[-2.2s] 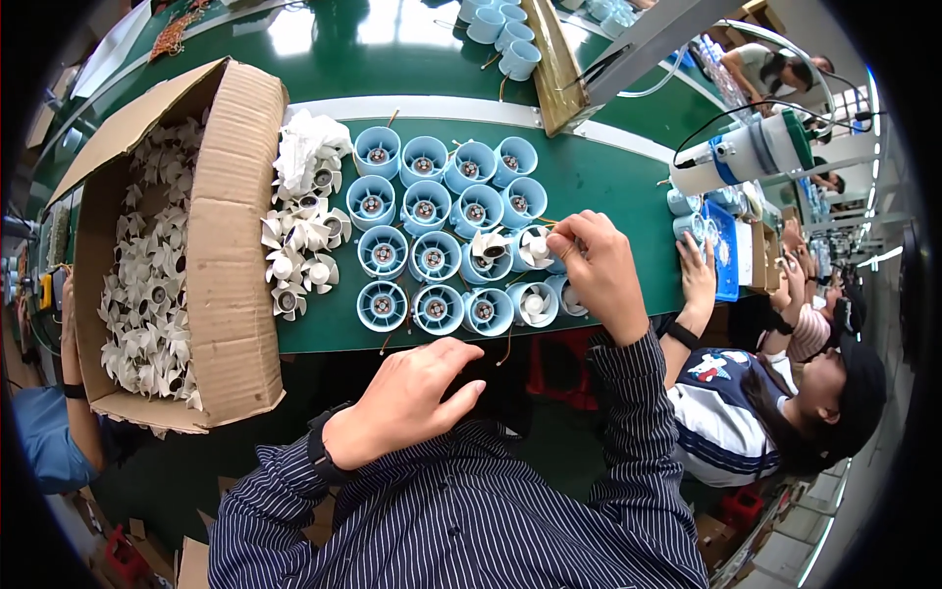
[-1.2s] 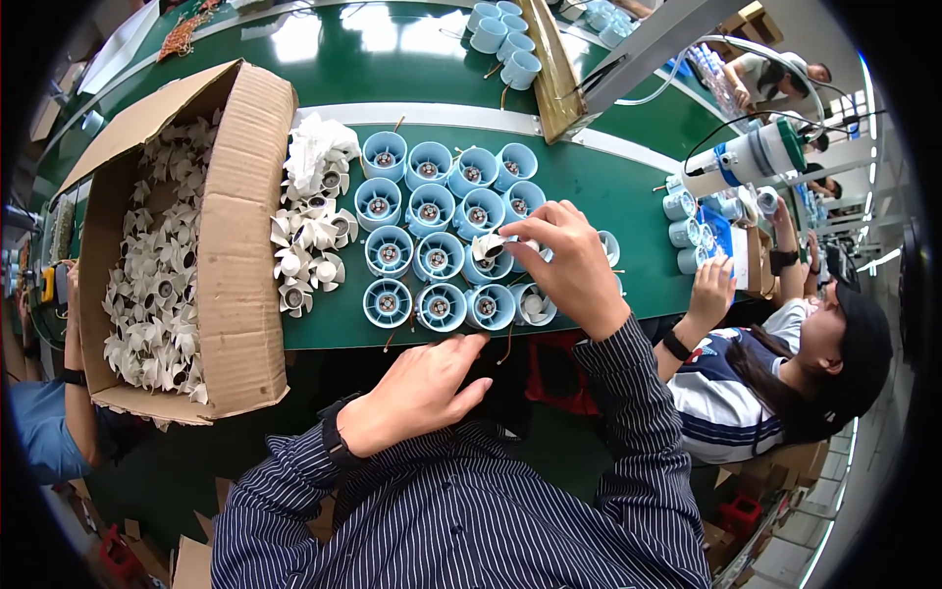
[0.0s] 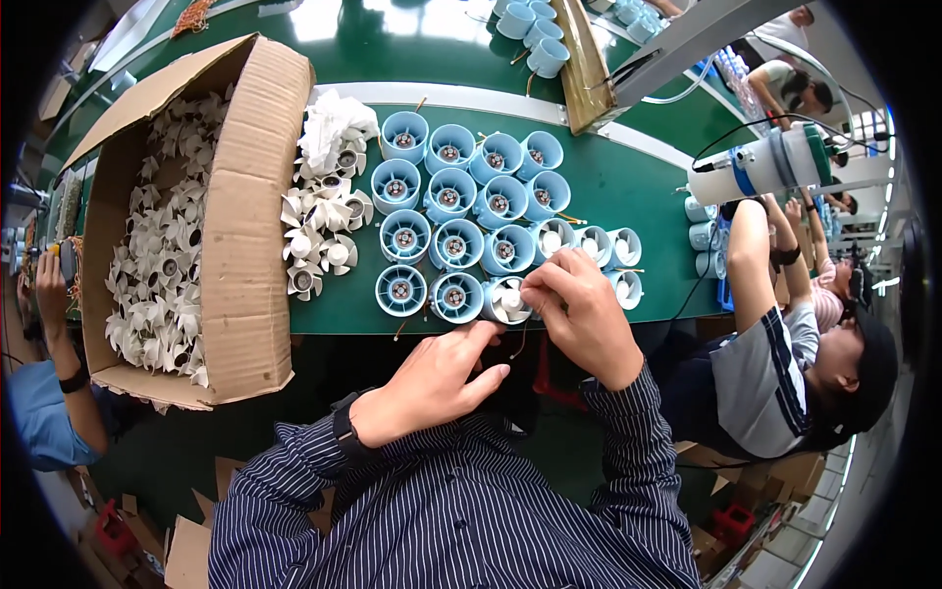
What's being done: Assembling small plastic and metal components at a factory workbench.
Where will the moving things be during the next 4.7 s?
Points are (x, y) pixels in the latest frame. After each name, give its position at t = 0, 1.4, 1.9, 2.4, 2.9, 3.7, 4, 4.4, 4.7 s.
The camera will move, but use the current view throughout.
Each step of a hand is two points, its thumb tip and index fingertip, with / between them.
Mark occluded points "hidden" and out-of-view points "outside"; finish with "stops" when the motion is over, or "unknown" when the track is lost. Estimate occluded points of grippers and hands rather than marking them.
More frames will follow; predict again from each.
handful of white fan impellers: hidden hidden hidden (130, 254) (78, 320) (408, 282) (387, 266) stops
white plastic fan impeller: hidden hidden hidden hidden hidden (516, 268) (549, 227) (515, 250) (507, 257)
left hand: (503, 374)/(498, 337) (166, 297)/(151, 230) (168, 297)/(157, 238) (135, 271)/(131, 242) (51, 274)/(81, 238) (368, 209)/(435, 181) (345, 200)/(406, 172) (352, 205)/(403, 182) (357, 209)/(406, 187)
right hand: (529, 295)/(534, 289) (571, 387)/(584, 377) (568, 400)/(580, 388) (549, 403)/(559, 396) (511, 433)/(520, 426) (535, 284)/(550, 267) (571, 228)/(580, 222) (535, 246)/(539, 236) (513, 258)/(516, 244)

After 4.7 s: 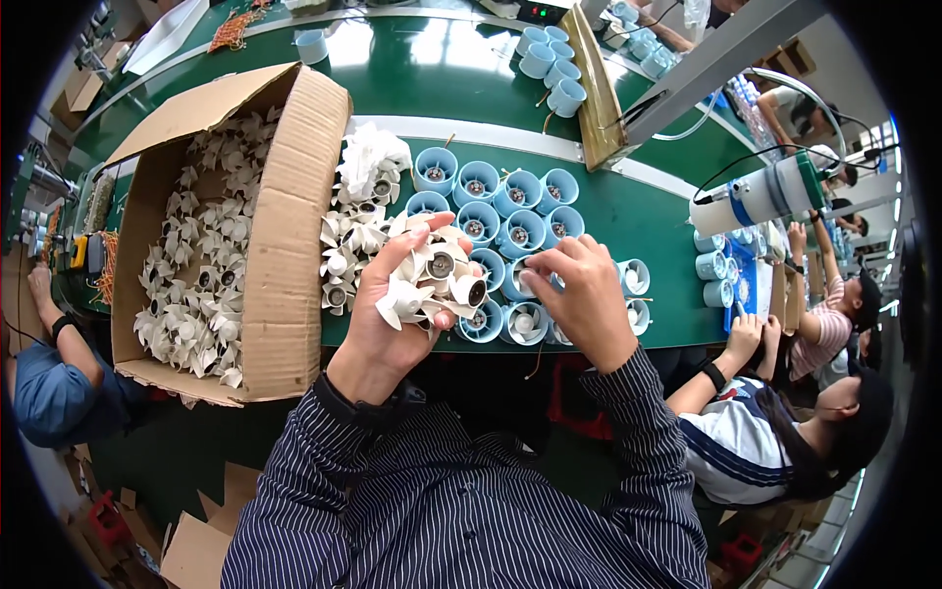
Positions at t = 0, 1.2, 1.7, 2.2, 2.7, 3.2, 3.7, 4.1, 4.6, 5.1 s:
handful of white fan impellers: (433, 280) (421, 279) (408, 282) (414, 278) (427, 283) (404, 275) (374, 285) (379, 286) (378, 294) (341, 298)
white plastic fan impeller: (528, 277) hidden hidden hidden hidden (437, 278) stops
white plastic fan impeller: hidden (498, 266) (475, 316) stops
white plastic fan impeller: hidden hidden hidden hidden hidden (493, 314) (471, 270) (461, 269) hidden hidden
left hand: (408, 228)/(448, 212) (404, 230)/(438, 222) (390, 234)/(427, 222) (400, 230)/(433, 219) (435, 242)/(457, 231) (402, 235)/(429, 224) (353, 238)/(386, 223) (360, 238)/(393, 226) (367, 254)/(398, 240) (323, 260)/(355, 243)
right hand: (534, 278)/(537, 267) (511, 283)/(518, 273) (489, 312)/(491, 305) (472, 319)/(482, 314) (455, 318)/(444, 303) (500, 307)/(502, 296) (484, 262)/(490, 253) (473, 267)/(473, 259) (423, 306)/(407, 299) (421, 303)/(419, 294)

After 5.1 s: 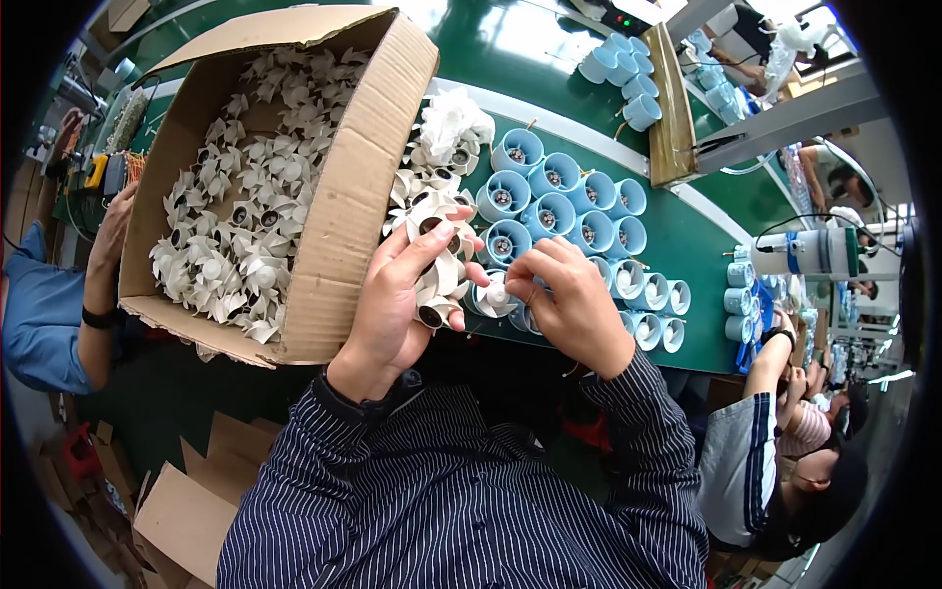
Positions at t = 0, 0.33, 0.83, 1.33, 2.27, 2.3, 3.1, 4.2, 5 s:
handful of white fan impellers: (440, 265) (443, 266) (476, 280) (466, 293) (451, 278) (450, 278) (471, 278) (524, 309) (578, 289)
white plastic fan impeller: hidden hidden hidden hidden hidden hidden (486, 253) (644, 228) (646, 230)
left hand: (434, 220)/(463, 209) (446, 225)/(469, 216) (489, 241)/(513, 251) (477, 237)/(498, 236) (475, 268)/(478, 232) (474, 269)/(478, 232) (499, 287)/(495, 237) (522, 244)/(561, 268) (611, 288)/(600, 286)
right hand: (518, 285)/(519, 276) (504, 291)/(512, 286) (525, 258)/(524, 247) (533, 249)/(527, 232) (524, 228)/(534, 223) (524, 228)/(533, 223) (520, 265)/(520, 240) (664, 224)/(666, 226) (629, 286)/(637, 253)

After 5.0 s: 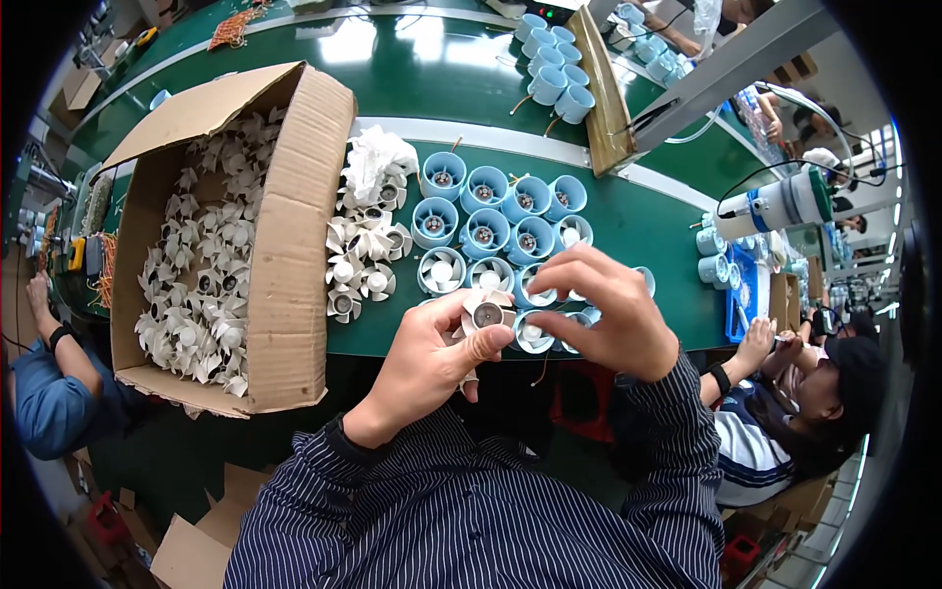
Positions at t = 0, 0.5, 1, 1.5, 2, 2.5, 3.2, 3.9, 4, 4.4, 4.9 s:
handful of white fan impellers: (480, 324) (470, 351) (461, 330) (471, 334) (475, 328) hidden hidden hidden hidden hidden hidden
white plastic fan impeller: (487, 314) (539, 242) (568, 197) stops
white plastic fan impeller: hidden hidden hidden hidden hidden (592, 246) (617, 232) (530, 240) (530, 242) (536, 248) (536, 248)
white plastic fan impeller: hidden hidden hidden hidden hidden (451, 329) (461, 316) (480, 333) (484, 331) (481, 317) (529, 233)
left hand: (506, 320)/(511, 313) (470, 280)/(516, 306) (460, 294)/(492, 288) (492, 324)/(502, 294) (477, 343)/(496, 275) (452, 304)/(476, 283) (480, 331)/(489, 284) (495, 357)/(482, 312) (490, 354)/(484, 302) (495, 347)/(486, 296) (492, 345)/(499, 321)
right hand: (541, 307)/(539, 274) (562, 239)/(572, 225) (583, 187)/(588, 186) (574, 195)/(575, 189) (505, 331)/(508, 315) (605, 248)/(592, 256) (625, 233)/(598, 228) (542, 234)/(549, 231) (536, 237)/(545, 237) (533, 255)/(539, 240) (547, 229)/(553, 219)

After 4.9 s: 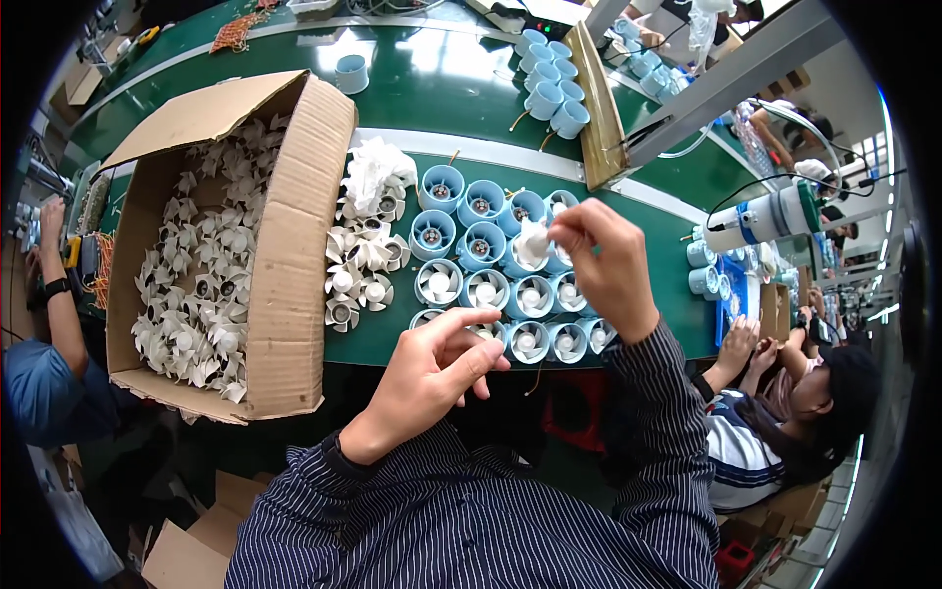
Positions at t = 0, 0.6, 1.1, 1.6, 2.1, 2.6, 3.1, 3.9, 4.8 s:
white plastic fan impeller: (531, 243) (529, 210) (546, 215) (538, 214) stops
handful of white fan impellers: hidden hidden hidden hidden (248, 167) (200, 328) (485, 361) (465, 332) (435, 336)
white plastic fan impeller: hidden hidden hidden hidden hidden hidden hidden (496, 309) (481, 243)
left hand: (496, 350)/(503, 327) (394, 421)/(404, 381) (279, 482)/(260, 445) (216, 218)/(206, 175) (254, 186)/(241, 147) (182, 293)/(214, 251) (469, 341)/(508, 300) (479, 320)/(484, 285) (422, 289)/(467, 298)
right hand: (551, 240)/(558, 230) (547, 200)/(552, 199) (548, 228)/(553, 222) (550, 224)/(560, 219) (611, 314)/(619, 307) (615, 363)/(621, 353) (533, 367)/(533, 346) (523, 318)/(525, 303) (499, 234)/(503, 227)

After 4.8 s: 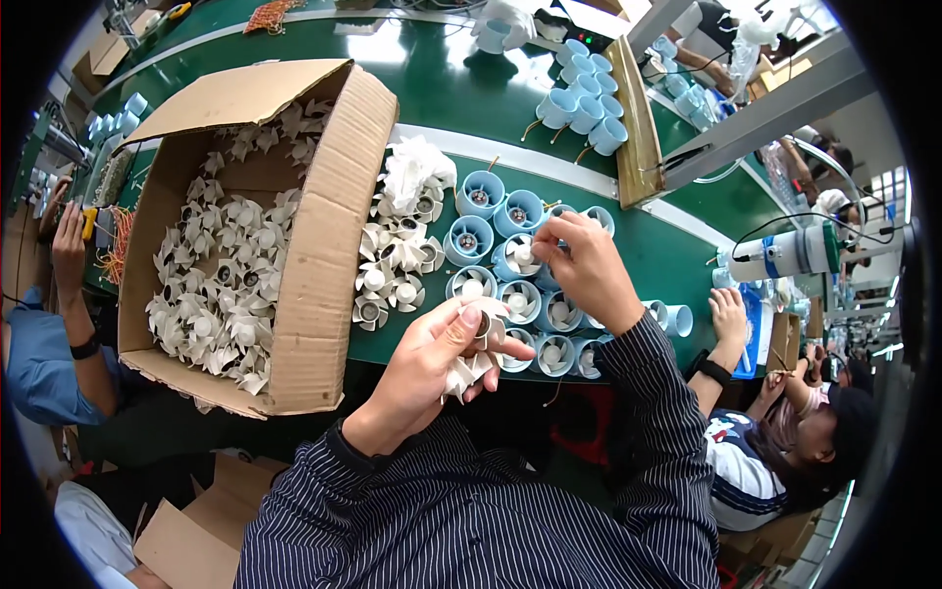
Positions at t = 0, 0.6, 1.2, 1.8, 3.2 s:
handful of white fan impellers: (475, 346) (493, 354) (473, 348) (444, 340) (432, 338)
white plastic fan impeller: hidden (507, 332) (501, 307) (519, 207) hidden
left hand: (469, 299)/(508, 310) (496, 318)/(522, 328) (476, 300)/(509, 320) (443, 304)/(482, 298) (412, 318)/(431, 298)
right hand: (538, 247)/(541, 240) (533, 262)/(538, 262) (526, 322)/(528, 308) (533, 198)/(538, 197) (480, 229)/(484, 223)

